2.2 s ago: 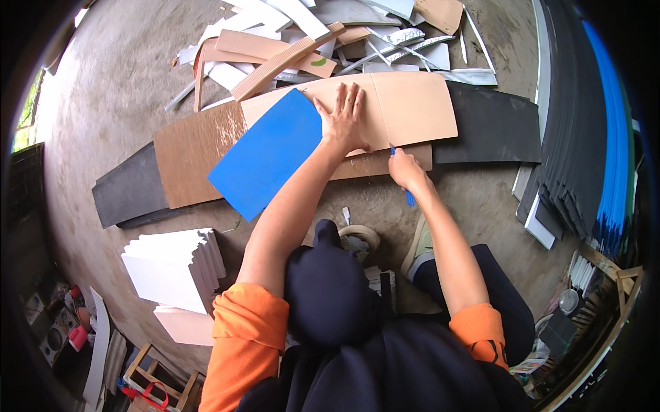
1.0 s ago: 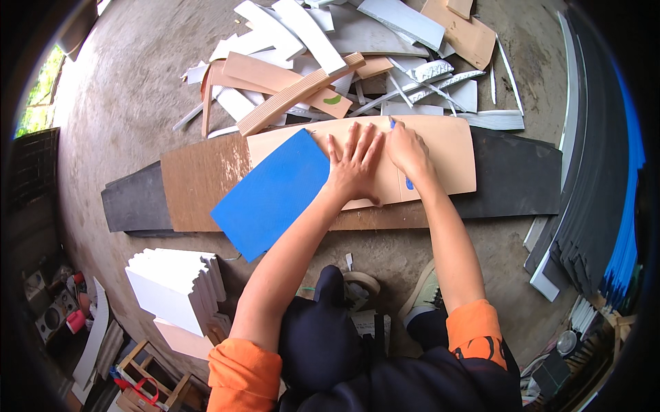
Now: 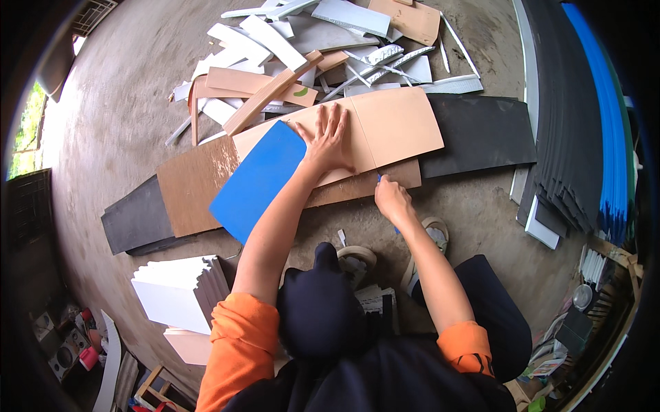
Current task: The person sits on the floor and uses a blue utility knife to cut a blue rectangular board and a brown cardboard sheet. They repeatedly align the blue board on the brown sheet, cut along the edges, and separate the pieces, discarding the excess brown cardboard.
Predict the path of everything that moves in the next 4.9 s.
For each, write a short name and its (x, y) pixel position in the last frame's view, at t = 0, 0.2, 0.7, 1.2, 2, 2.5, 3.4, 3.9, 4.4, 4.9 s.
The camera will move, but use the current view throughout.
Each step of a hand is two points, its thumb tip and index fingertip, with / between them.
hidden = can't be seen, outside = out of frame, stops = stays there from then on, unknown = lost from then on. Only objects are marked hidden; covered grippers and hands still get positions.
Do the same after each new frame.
blue utility knife: (386, 196) (394, 198) (380, 135) (393, 131) (450, 151) (442, 186) (430, 185) (438, 157) (583, 258) (590, 357)
blue rectangular board: (258, 179) (251, 187) (219, 210) (223, 216) stops
large tan sheet: (311, 140) (311, 140) (302, 150) (304, 148) (320, 134) (323, 145) (317, 144) (316, 142) (398, 175) (427, 239)
small tan sheet piece: (398, 125) (398, 125) (397, 122) (398, 126) (405, 98) (411, 106) (402, 103) (390, 102) stops
left hand: (351, 172)/(345, 112) (335, 168)/(336, 134) (278, 149)/(279, 124) (353, 135)/(334, 95) (386, 133)/(391, 117) (390, 155)/(393, 144) (386, 153)/(390, 144) (389, 143)/(388, 130) (360, 102)/(353, 79) (339, 126)/(296, 89)
right hand: (383, 186)/(387, 186) (389, 188)/(395, 191) (380, 138)/(385, 136) (390, 132)/(395, 127) (421, 132)/(425, 133) (422, 174)/(427, 174) (411, 175)/(417, 174) (424, 150)/(428, 151) (472, 91)/(486, 78) (535, 134)/(558, 122)

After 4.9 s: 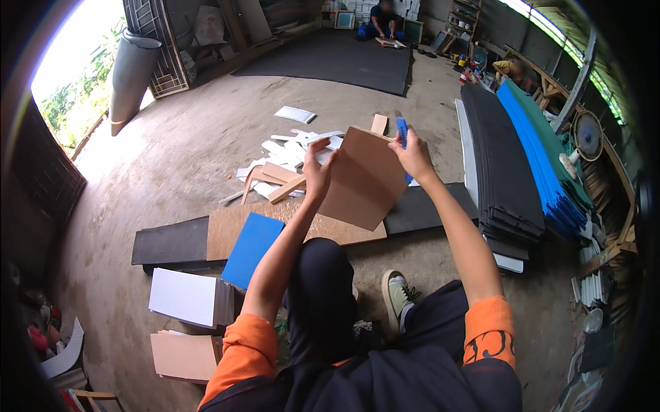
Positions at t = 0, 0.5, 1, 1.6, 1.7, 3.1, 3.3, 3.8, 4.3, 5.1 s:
blue utility knife: (403, 139) (411, 167) (360, 202) (338, 208) (334, 208) (342, 214) (353, 220) stops
blue rectangular board: (252, 249) (252, 249) (252, 249) (252, 249) (252, 249) (269, 196) (275, 193) (310, 207) (311, 226) (310, 228)
large tan sheet: (363, 178) (349, 155) (309, 189) (308, 221) (306, 221) (319, 195) stops
left hand: (335, 150)/(325, 142) (312, 166)/(286, 169) (291, 205)/(274, 208) (289, 221)/(278, 219) (288, 221)/(277, 218) (252, 202)/(253, 206) (277, 207)/(276, 209) (267, 222)/(264, 222) (296, 245)/(286, 237) (296, 239)/(288, 229)
right hand: (391, 142)/(400, 135) (401, 154)/(410, 155) (349, 202)/(353, 198) (336, 215)/(338, 205) (334, 217)/(335, 206) (344, 220)/(344, 208) (327, 208)/(326, 207) (334, 195)/(332, 195) (324, 219)/(329, 208) (329, 228)/(332, 213)

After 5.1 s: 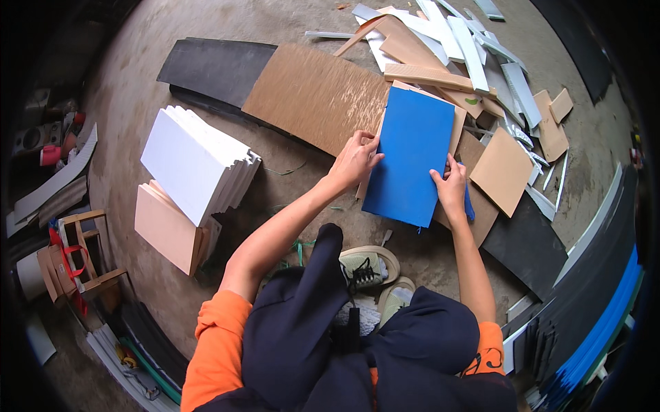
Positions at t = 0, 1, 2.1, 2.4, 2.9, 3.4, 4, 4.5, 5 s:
left hand: (382, 157)/(381, 135) (378, 158)/(379, 134) (379, 161)/(385, 114) (393, 136)/(383, 103) (397, 122)/(391, 92) (395, 120)/(389, 91) (392, 115)/(422, 83) (364, 201)/(386, 159) (360, 200)/(385, 163)

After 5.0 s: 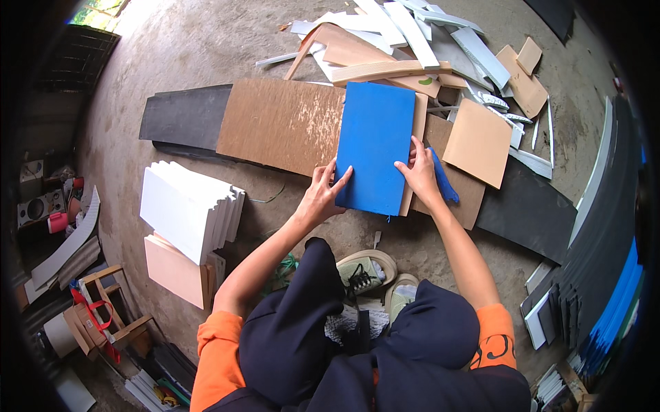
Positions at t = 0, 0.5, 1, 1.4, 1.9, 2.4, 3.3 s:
blue utility knife: (442, 180) (438, 172) (433, 164) (444, 171) (427, 128) (426, 122) (432, 145)
left hand: (341, 210)/(354, 169) (362, 208)/(360, 170) (361, 137)/(341, 105) (365, 136)/(345, 105) (394, 178)/(393, 112) (394, 179)/(394, 114) (393, 178)/(386, 110)
right hand: (397, 165)/(414, 137) (408, 160)/(419, 134) (443, 181)/(448, 159) (451, 160)/(443, 160) (421, 117)/(431, 114) (416, 108)/(418, 110) (425, 130)/(430, 134)

